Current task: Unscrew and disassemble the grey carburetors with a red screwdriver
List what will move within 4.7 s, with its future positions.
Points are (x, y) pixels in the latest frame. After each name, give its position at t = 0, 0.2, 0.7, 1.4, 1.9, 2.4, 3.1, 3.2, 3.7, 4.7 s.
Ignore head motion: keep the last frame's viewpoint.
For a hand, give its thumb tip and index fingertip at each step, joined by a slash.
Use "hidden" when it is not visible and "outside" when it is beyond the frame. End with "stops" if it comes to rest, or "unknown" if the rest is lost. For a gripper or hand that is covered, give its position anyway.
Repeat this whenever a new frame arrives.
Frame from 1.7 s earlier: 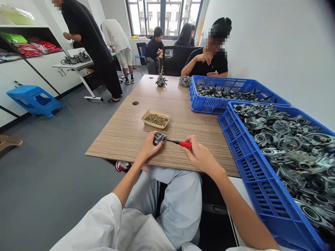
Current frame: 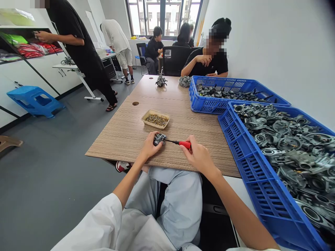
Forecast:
red-handled screwdriver: (181, 143) (182, 143) (182, 150) (180, 145) (178, 145) (178, 145) (177, 147) stops
right hand: (182, 146)/(186, 145) (183, 145)/(186, 145) (182, 153)/(187, 154) (180, 148)/(183, 147) (180, 149)/(182, 145) (180, 149)/(182, 146) (179, 150)/(181, 147) (179, 150)/(181, 147) (178, 150)/(182, 151) (179, 150)/(185, 152)

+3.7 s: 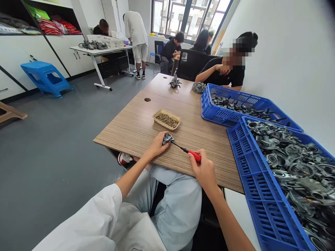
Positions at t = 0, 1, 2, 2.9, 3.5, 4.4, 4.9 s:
right hand: (189, 154)/(192, 156) (189, 155)/(194, 158) (196, 151)/(199, 157) (198, 155)/(196, 149) (197, 155)/(194, 150) (199, 156)/(192, 150) (197, 159)/(188, 151)

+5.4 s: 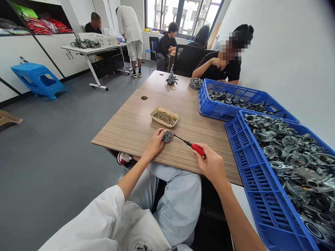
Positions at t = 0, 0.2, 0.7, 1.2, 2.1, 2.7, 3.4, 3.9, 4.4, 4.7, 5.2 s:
red-handled screwdriver: (192, 145) (190, 146) (190, 146) (189, 146) (188, 149) (187, 149) (186, 150) (190, 149) stops
right hand: (194, 151)/(193, 145) (193, 151)/(192, 146) (192, 151)/(191, 146) (192, 151)/(191, 146) (190, 146)/(187, 152) (187, 151)/(184, 152) (186, 152)/(185, 151) (191, 147)/(187, 151) (190, 148)/(189, 151) stops

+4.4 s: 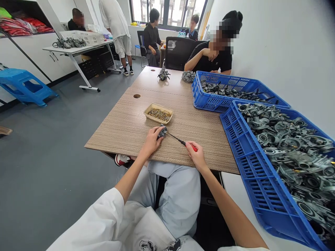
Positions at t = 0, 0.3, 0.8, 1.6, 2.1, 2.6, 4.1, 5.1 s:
left hand: (162, 137)/(164, 127) (160, 136)/(164, 127) (160, 136)/(164, 126) (159, 136)/(163, 126) (159, 136)/(163, 126) (162, 136)/(163, 127) (158, 130)/(156, 127) (150, 128)/(155, 127)
right hand: (186, 143)/(185, 146) (185, 144)/(184, 144) (184, 145)/(186, 144) (184, 145)/(187, 145) (186, 142)/(189, 148) (190, 141)/(193, 147) stops

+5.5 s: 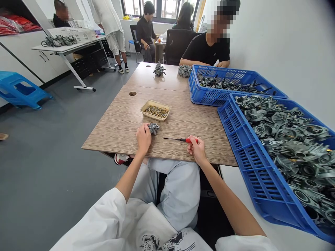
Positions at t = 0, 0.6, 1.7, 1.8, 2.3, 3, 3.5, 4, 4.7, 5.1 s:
left hand: (146, 125)/(151, 126) (159, 131)/(156, 120) (161, 133)/(160, 124) stops
right hand: (190, 135)/(190, 141) (191, 136)/(186, 138) (189, 139)/(186, 136) (189, 139)/(186, 135) (188, 141)/(186, 135) (188, 141)/(185, 135) (187, 140)/(185, 135) (186, 141)/(184, 136) (185, 143)/(183, 138) (184, 143)/(182, 138)

